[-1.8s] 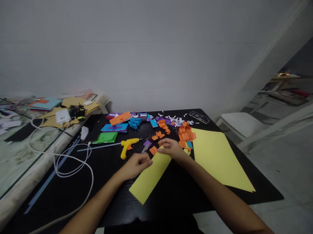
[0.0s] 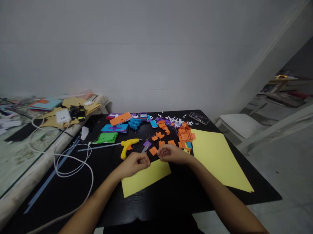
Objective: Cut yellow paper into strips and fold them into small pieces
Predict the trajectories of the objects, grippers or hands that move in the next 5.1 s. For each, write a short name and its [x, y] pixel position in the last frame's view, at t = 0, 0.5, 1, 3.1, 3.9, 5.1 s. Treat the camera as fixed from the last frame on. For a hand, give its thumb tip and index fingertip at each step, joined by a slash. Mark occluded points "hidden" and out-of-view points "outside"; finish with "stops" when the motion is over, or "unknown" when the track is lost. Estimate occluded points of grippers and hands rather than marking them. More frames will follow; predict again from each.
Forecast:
folded yellow paper: [146, 178] [146, 179] [148, 177] [162, 187] stops
black-handled scissors: [144, 151] [144, 151] [144, 151] [144, 151] [143, 158] [142, 162]
left hand: [151, 164]/[149, 167] [151, 164]/[149, 167] [152, 163]/[150, 166] [148, 164]/[147, 169] [140, 170]/[135, 169] [142, 181]/[136, 177]
right hand: [160, 160]/[158, 156] [154, 162]/[154, 157] [152, 162]/[152, 161] [159, 158]/[154, 166] [173, 150]/[170, 156] [163, 149]/[166, 154]

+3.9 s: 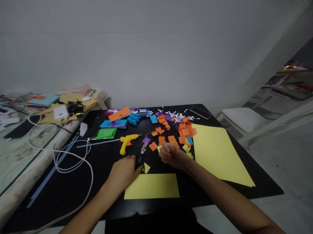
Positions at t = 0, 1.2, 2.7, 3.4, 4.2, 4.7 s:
black-handled scissors: [142, 154] [141, 159] [160, 175] [161, 175] [159, 175] [151, 172]
left hand: [140, 166]/[134, 165] [141, 177]/[135, 173] [148, 196]/[147, 199] [148, 198]/[148, 200] [149, 196]/[146, 201] [150, 190]/[148, 193]
right hand: [172, 146]/[170, 152] [163, 145]/[166, 150] [169, 157]/[168, 156] [170, 158]/[169, 157] [171, 158]/[169, 157] [163, 155]/[160, 155]

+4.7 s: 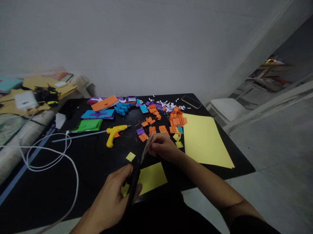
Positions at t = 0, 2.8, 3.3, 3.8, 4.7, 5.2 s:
black-handled scissors: [139, 164] hidden hidden [129, 152] [131, 150] [130, 162]
right hand: [152, 146]/[149, 146] [158, 169]/[168, 167] [162, 155]/[167, 162] [149, 163]/[148, 167] [141, 162]/[147, 163] [164, 138]/[163, 160]

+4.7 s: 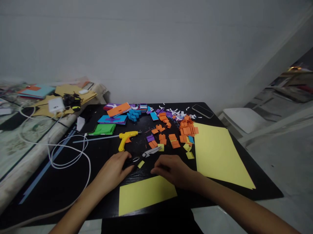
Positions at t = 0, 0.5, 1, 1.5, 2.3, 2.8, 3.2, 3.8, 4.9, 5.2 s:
black-handled scissors: [142, 157] [148, 167] [156, 165] [157, 166] [158, 167] [157, 167] [155, 167] [145, 155] [145, 157] [147, 156]
left hand: [132, 164]/[132, 159] [135, 180]/[134, 180] [129, 178]/[136, 170] [126, 178]/[132, 170] [127, 181]/[132, 173] [129, 180]/[132, 175] [128, 182]/[130, 178] [130, 167]/[127, 164] [132, 163]/[133, 158] [131, 162]/[133, 157]
right hand: [152, 170]/[157, 171] [179, 149]/[175, 170] [178, 149]/[173, 186] [147, 161]/[140, 202] [138, 163]/[145, 206] [138, 165]/[144, 210] [140, 166]/[142, 211] [146, 213]/[142, 212] [154, 179]/[151, 183] [155, 196]/[149, 179]

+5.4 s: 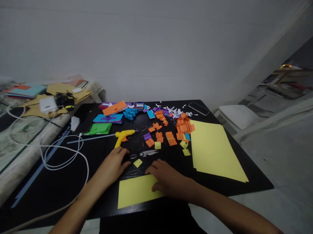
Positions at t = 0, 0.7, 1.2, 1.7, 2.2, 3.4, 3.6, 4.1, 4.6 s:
folded yellow paper: [143, 189] [150, 157] [144, 160] [140, 168] [138, 177] [155, 174] [139, 154] [139, 158] [153, 169]
left hand: [128, 160]/[130, 154] [142, 144]/[141, 149] [137, 146]/[136, 149] [137, 157]/[138, 158] [147, 156]/[144, 160] [142, 148]/[141, 151] [125, 135]/[124, 138] [132, 139]/[130, 143] [139, 145]/[136, 149]
right hand: [152, 190]/[147, 176] [151, 150]/[153, 151] [150, 152]/[151, 154] [155, 144]/[158, 147] [148, 152]/[150, 154] [150, 156]/[150, 156] [154, 152]/[154, 152] [151, 156]/[152, 154] [147, 159]/[148, 156]

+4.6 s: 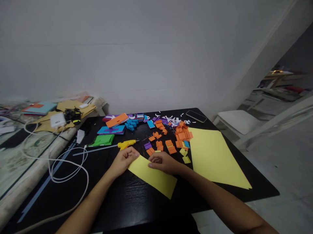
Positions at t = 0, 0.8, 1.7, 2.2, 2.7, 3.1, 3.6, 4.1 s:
folded yellow paper: [153, 175] [156, 191] [154, 168] [151, 172] [151, 170] [149, 165] [151, 166] [151, 167]
left hand: [140, 154]/[138, 158] [145, 179]/[146, 180] [124, 153]/[118, 158] [126, 146]/[123, 151] [129, 144]/[126, 148] [138, 152]/[137, 156] [141, 156]/[139, 159] [145, 159]/[142, 161]
right hand: [147, 167]/[149, 165] [149, 182]/[152, 184] [152, 156]/[155, 160] [149, 163]/[152, 163] [151, 159]/[153, 158] [151, 157]/[155, 156] [151, 155]/[152, 150] [147, 167]/[144, 155]

